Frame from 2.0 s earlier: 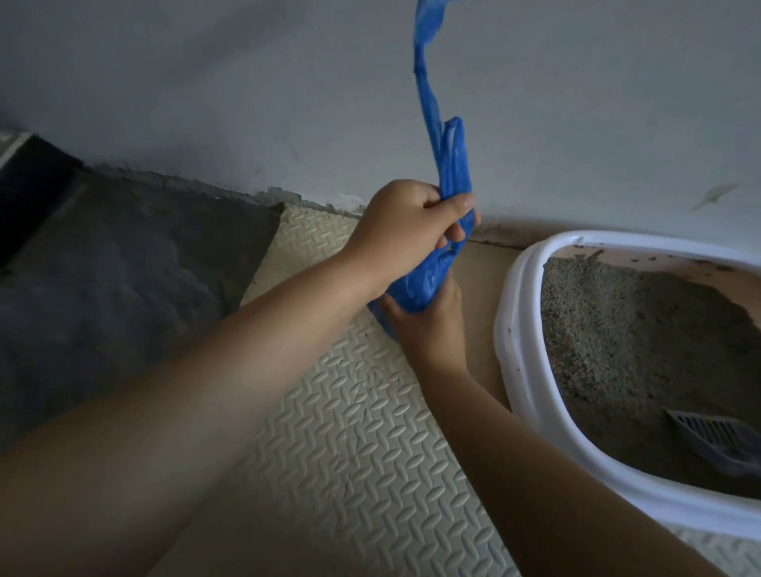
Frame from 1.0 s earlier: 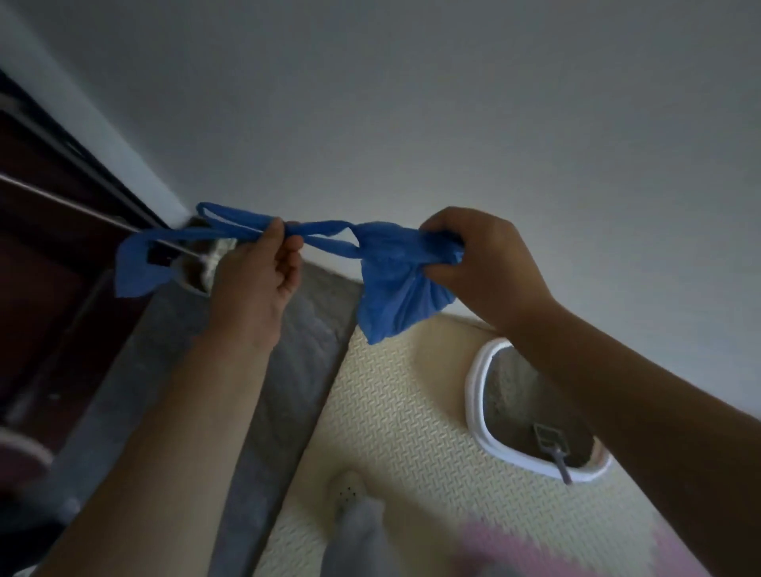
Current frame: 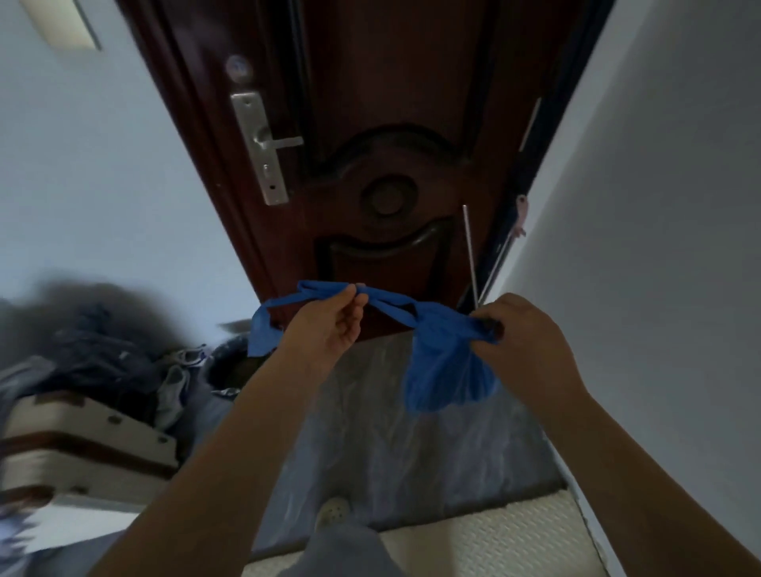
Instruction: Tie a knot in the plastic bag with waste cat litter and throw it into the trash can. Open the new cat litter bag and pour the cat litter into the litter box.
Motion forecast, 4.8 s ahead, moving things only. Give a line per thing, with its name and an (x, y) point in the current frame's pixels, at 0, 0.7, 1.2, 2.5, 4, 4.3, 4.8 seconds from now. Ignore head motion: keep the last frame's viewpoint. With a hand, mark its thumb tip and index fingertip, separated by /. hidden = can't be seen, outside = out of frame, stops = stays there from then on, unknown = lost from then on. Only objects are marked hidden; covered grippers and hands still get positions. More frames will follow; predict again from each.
blue plastic waste bag: (444, 351) (173, 257) (156, 261) (161, 274) hidden hidden hidden
left hand: (356, 286)/(364, 286) (84, 236)/(87, 231) (76, 244)/(84, 241) (128, 216)/(124, 216) unknown
right hand: (472, 339)/(466, 320) (192, 235)/(189, 226) (171, 247)/(174, 246) (169, 219)/(170, 214) unknown

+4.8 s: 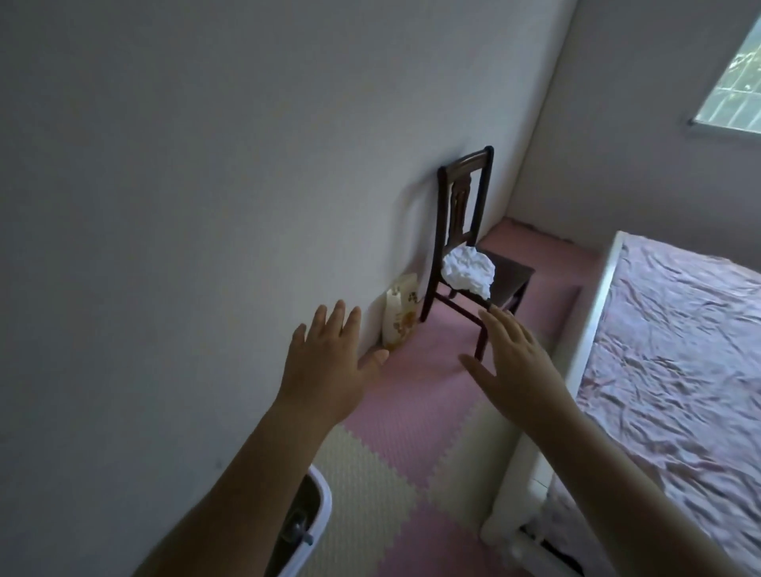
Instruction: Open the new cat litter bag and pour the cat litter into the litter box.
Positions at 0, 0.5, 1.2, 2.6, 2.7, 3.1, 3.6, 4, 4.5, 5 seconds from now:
cream and yellow cat litter bag: (401, 312) (401, 312) (401, 312) (399, 308) (398, 311) (400, 317) (404, 308) (403, 233) (417, 112) (417, 162)
left hand: (382, 344)/(356, 298) (449, 251)/(431, 225) (443, 200)/(428, 189) (399, 289)/(388, 284) (397, 293)/(385, 290) (396, 300)/(388, 298) (390, 289)/(391, 290) (395, 190)/(397, 190) (428, 22)/(429, 23) (455, 36)/(449, 43)
right hand: (458, 352)/(482, 304) (495, 266)/(512, 238) (476, 199)/(482, 181) (416, 274)/(412, 267) (415, 277)/(410, 270) (420, 283)/(416, 282) (423, 263)/(425, 265) (433, 171)/(434, 174) (450, 9)/(445, 24) (440, 22)/(436, 43)

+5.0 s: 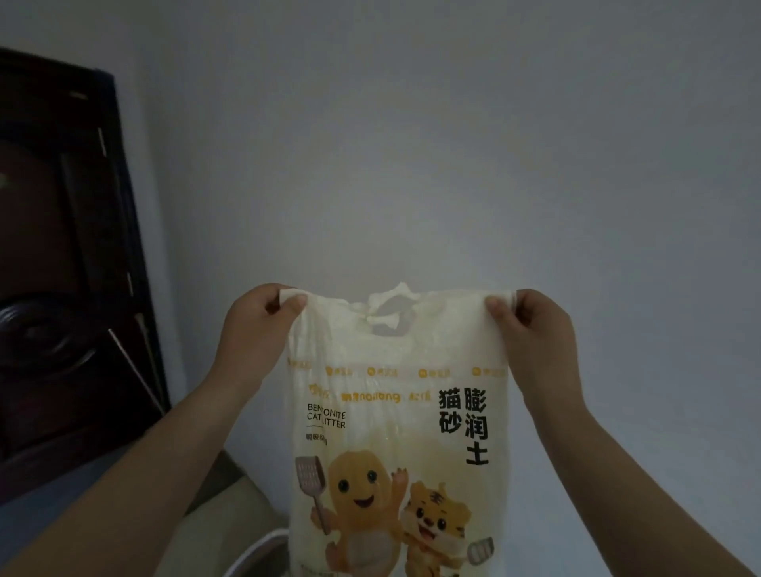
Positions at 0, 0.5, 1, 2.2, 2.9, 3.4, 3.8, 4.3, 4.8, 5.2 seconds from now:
cream and yellow cat litter bag: (398, 440) (259, 431) (230, 405) (149, 352) (175, 331) (174, 325) (166, 345) (159, 331) (158, 335) (170, 341)
left hand: (300, 294)/(307, 300) (167, 333)/(174, 337) (140, 352)/(145, 356) (81, 320)/(85, 319) (159, 297)/(157, 302) (186, 280)/(185, 281) (194, 296)/(196, 302) (185, 302)/(205, 282) (190, 296)/(187, 299) (191, 294)/(189, 296)
right hand: (493, 299)/(503, 326) (330, 325)/(333, 341) (260, 320)/(267, 332) (185, 301)/(182, 307) (202, 299)/(197, 303) (202, 284)/(196, 291) (202, 299)/(195, 308) (195, 297)/(188, 298) (189, 312)/(190, 310) (189, 350)/(183, 355)

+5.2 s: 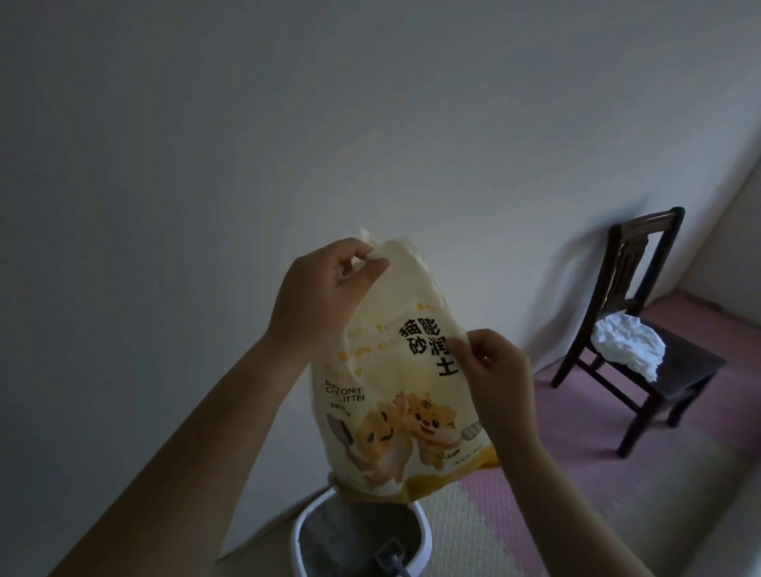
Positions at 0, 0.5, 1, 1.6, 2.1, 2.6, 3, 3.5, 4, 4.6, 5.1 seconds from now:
cream and yellow cat litter bag: (392, 375) (406, 419) (409, 433) (426, 385) (464, 430) (471, 483) (459, 537) (464, 540) (453, 539) (453, 551) (438, 549)
left hand: (384, 260)/(378, 269) (413, 352)/(432, 301) (441, 340)/(440, 358) (472, 323)/(462, 324) (460, 350)/(456, 358) (487, 480)/(482, 447) (485, 527)/(481, 518) (484, 528)/(479, 524) (480, 528)/(475, 521) (477, 527)/(465, 519) (455, 523)/(446, 504)
right hand: (450, 338)/(450, 352) (445, 374)/(446, 384) (467, 385)/(465, 386) (541, 459)/(539, 457) (570, 444)/(566, 451) (522, 482)/(519, 484) (496, 530)/(494, 530) (500, 543)/(528, 538) (496, 555)/(492, 560) (492, 551)/(489, 555) (470, 541)/(469, 550)

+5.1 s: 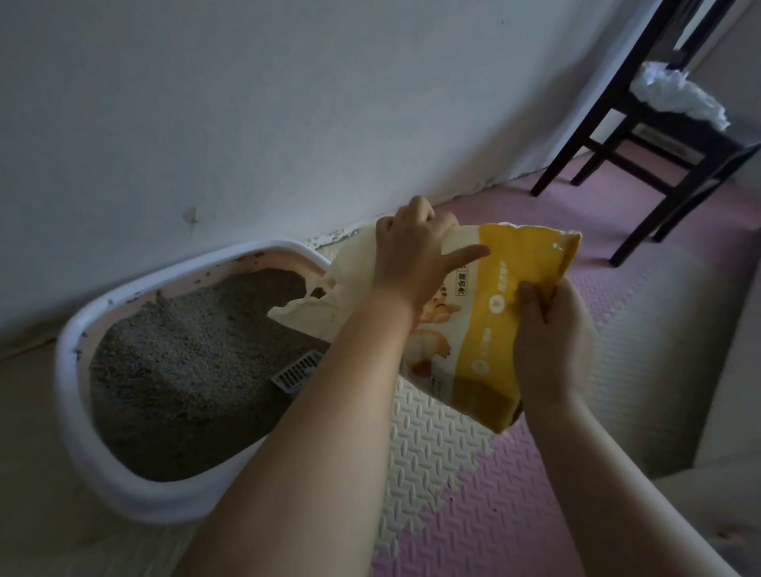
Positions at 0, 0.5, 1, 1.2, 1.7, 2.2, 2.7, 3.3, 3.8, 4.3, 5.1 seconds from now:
cream and yellow cat litter bag: (434, 319) (438, 318) (435, 290) (442, 281) (409, 305) (410, 308) (401, 302) (385, 303) (380, 298) stops
left hand: (493, 243)/(454, 231) (524, 244)/(496, 219) (532, 221)/(499, 231) (538, 214)/(503, 223) (455, 207)/(432, 230) (435, 207)/(417, 217) (410, 202)/(394, 208) (383, 200)/(371, 206) (374, 200)/(361, 203) (377, 200)/(356, 198) (377, 200)/(359, 186)
right hand: (528, 281)/(524, 301) (529, 267)/(526, 286) (497, 339)/(509, 322) (500, 341)/(505, 328) (518, 334)/(512, 348) (496, 316)/(492, 332) (491, 296)/(484, 314) (464, 283)/(461, 301) (457, 270)/(455, 288) (463, 265)/(460, 282) (458, 256)/(456, 273)

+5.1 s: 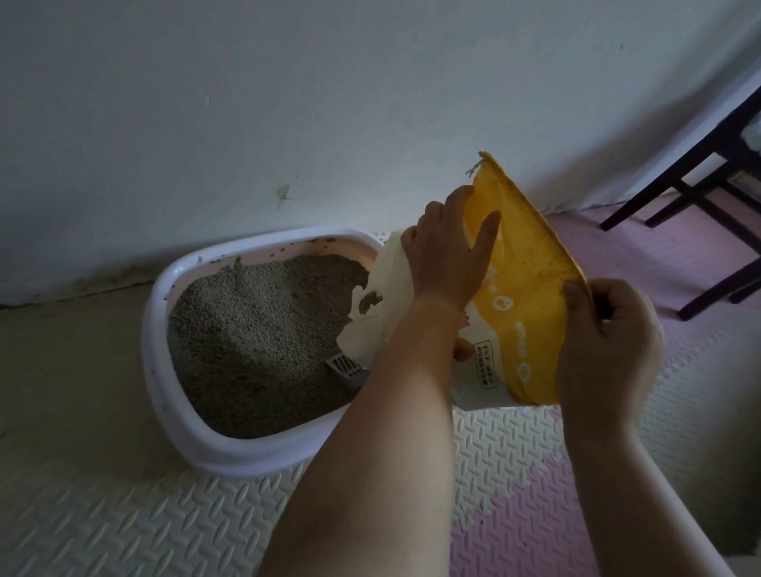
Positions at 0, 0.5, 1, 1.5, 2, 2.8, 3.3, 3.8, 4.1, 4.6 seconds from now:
cream and yellow cat litter bag: (470, 303) (473, 301) (482, 298) (487, 298) (485, 300) (489, 309) (501, 338) (499, 363) (485, 368) (474, 376)
left hand: (486, 210)/(466, 192) (494, 206)/(477, 191) (511, 190)/(489, 184) (512, 198)/(493, 182) (509, 199)/(491, 185) (505, 214)/(483, 195) (571, 271)/(564, 245) (576, 315)/(574, 286) (576, 290)/(563, 247) (571, 297)/(552, 249)
right hand: (574, 281)/(565, 298) (575, 281)/(570, 296) (585, 273)/(579, 289) (597, 269)/(588, 287) (593, 268)/(587, 284) (592, 294)/(587, 309) (606, 398)/(604, 404) (616, 327)/(625, 285) (640, 366)/(634, 334) (607, 408)/(618, 392)

